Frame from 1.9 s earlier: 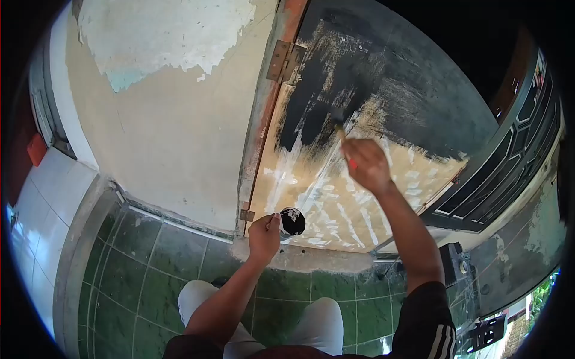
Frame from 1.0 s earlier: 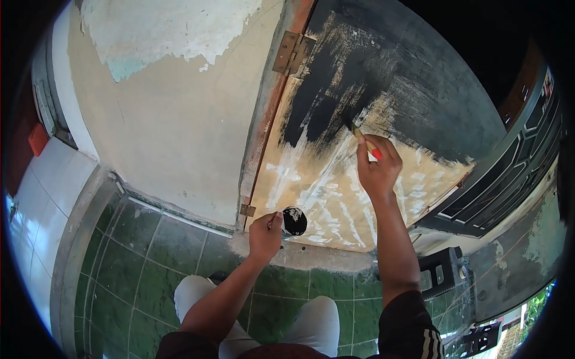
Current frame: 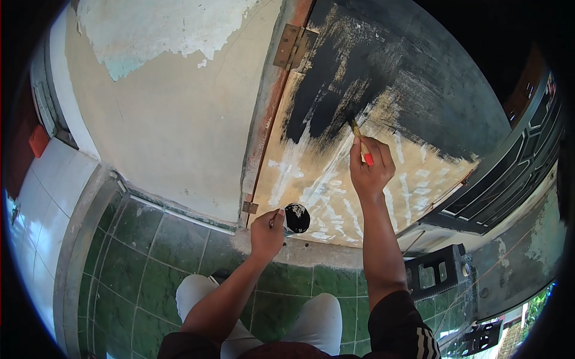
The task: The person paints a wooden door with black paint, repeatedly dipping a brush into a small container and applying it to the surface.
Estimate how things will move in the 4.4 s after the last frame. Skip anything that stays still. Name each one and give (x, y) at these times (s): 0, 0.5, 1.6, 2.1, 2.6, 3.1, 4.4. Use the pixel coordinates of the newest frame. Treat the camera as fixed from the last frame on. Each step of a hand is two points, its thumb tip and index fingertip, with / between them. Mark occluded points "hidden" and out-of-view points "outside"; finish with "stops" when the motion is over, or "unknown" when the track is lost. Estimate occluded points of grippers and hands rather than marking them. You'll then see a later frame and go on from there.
wooden paintbrush with red tip: (361, 141) (363, 138) (329, 171) (368, 104) (403, 57) (351, 112) (328, 165)
right hand: (357, 140)/(362, 136) (362, 141)/(366, 139) (336, 181)/(331, 178) (372, 117)/(367, 112) (406, 64)/(406, 58) (353, 113)/(353, 109) (333, 178)/(327, 172)

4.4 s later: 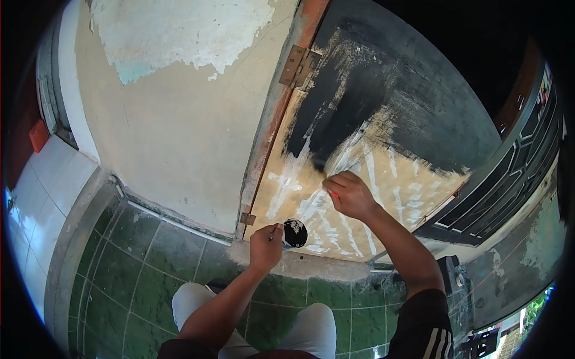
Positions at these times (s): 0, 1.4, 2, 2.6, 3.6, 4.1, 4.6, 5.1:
wooden paintbrush with red tip: (326, 178) (355, 127) (394, 57) (352, 101) (377, 69) (320, 153) (327, 138) (343, 135)
right hand: (331, 190)/(325, 184) (357, 141)/(352, 135) (391, 64)/(391, 56) (353, 95)/(352, 96) (376, 71)/(375, 66) (323, 164)/(319, 156) (324, 147)/(325, 142) (342, 138)/(345, 135)

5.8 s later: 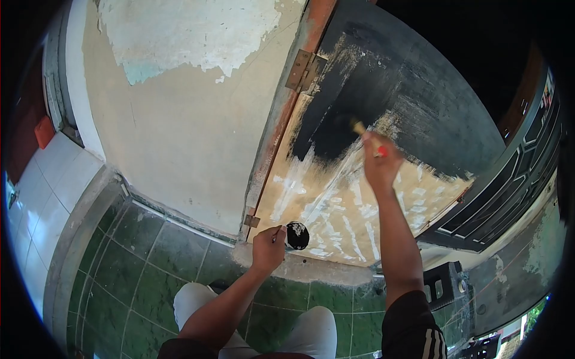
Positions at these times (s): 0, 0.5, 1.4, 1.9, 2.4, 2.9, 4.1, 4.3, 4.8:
wooden paintbrush with red tip: (365, 134) (365, 134) (378, 84) (338, 208) (340, 240) (394, 89) (364, 54) (381, 62) (354, 105)
small cup of black paint: (296, 236) (294, 236) (289, 231) (281, 225) (290, 238) (301, 237) stops
left hand: (283, 227)/(283, 230) (282, 227)/(282, 230) (278, 223)/(278, 226) (267, 217)/(269, 224) (277, 229)/(279, 231) (288, 228)/(288, 232) (295, 227)/(295, 231) stops
right hand: (366, 137)/(367, 134) (366, 140)/(366, 136) (375, 94)/(374, 86) (342, 215)/(345, 210) (353, 241)/(351, 241) (394, 101)/(402, 88) (367, 62)/(366, 53) (381, 69)/(380, 61) (351, 112)/(351, 106)

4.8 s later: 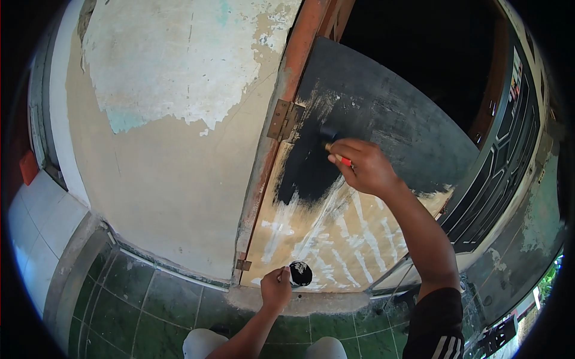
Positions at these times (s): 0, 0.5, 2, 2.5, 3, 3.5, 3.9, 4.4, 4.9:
wooden paintbrush with red tip: (334, 151) (350, 146) (335, 202) (330, 223) (304, 230) (294, 232) (298, 240) (311, 242) (318, 210)
small cup of black paint: (299, 275) (294, 270) (279, 241) (283, 243) (286, 239) (282, 239) (284, 240) (285, 240) (278, 238)
left hand: (287, 268)/(287, 271) (280, 265)/(283, 268) (259, 240)/(267, 245) (264, 241)/(271, 244) (269, 240)/(276, 241) (268, 240)/(272, 240) (269, 241)/(274, 240) (269, 241)/(274, 242) (260, 238)/(268, 240)
right hand: (333, 158)/(332, 153) (350, 154)/(348, 149) (336, 205)/(333, 203) (331, 232)/(330, 227) (303, 230)/(307, 228) (293, 233)/(297, 230) (297, 240)/(301, 236) (315, 241)/(317, 239) (320, 213)/(322, 207)

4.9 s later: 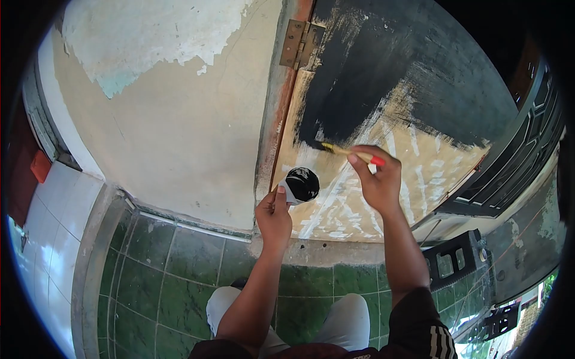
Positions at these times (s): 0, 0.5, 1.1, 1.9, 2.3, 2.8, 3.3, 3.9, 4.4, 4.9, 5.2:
wooden paintbrush with red tip: (348, 153) (329, 135) (382, 47) (341, 95) outside (360, 15) (345, 45) (368, 11) (347, 33) (354, 15) outside
small cup of black paint: (300, 186) (304, 191) (303, 189) (304, 192) (307, 192) (304, 192) stops
left hand: (278, 187)/(288, 188) (284, 191)/(293, 194) (282, 188)/(292, 189) (284, 189)/(293, 190) (285, 190)/(295, 190) stops
right hand: (350, 157)/(353, 149) (335, 150)/(334, 147) (383, 61)/(384, 56) (348, 98)/(349, 97) (387, 5)/outside (365, 30)/(362, 22) (352, 60)/(350, 51) (369, 9)/(371, 8) (353, 34)/(356, 31) (351, 17)/(356, 14) outside

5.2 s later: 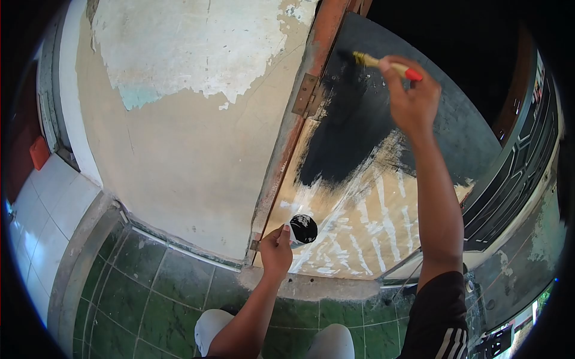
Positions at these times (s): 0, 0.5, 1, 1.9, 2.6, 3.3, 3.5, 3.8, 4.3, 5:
wooden paintbrush with red tip: (381, 65) (349, 102) (380, 46) (330, 130) (335, 160) (374, 174) (351, 214) (420, 123) (326, 255) (364, 282)
small cup of black paint: (302, 230) (302, 231) (306, 234) (305, 235) (304, 242) (304, 245) (303, 248) (301, 246) (283, 270) (276, 277)
left hand: (286, 226)/(291, 230) (285, 227)/(289, 227) (289, 230)/(292, 231) (290, 230)/(294, 233) (289, 236)/(294, 242) (287, 239)/(293, 243) (286, 240)/(291, 245) (283, 238)/(289, 243) (259, 268)/(266, 272) (259, 267)/(262, 273)
right hand: (380, 63)/(385, 62) (347, 110)/(349, 104) (373, 56)/(377, 51) (330, 142)/(329, 138) (336, 180)/(334, 176) (377, 190)/(375, 185) (352, 223)/(350, 218) (421, 126)/(420, 122) (326, 265)/(325, 259) (367, 283)/(367, 284)

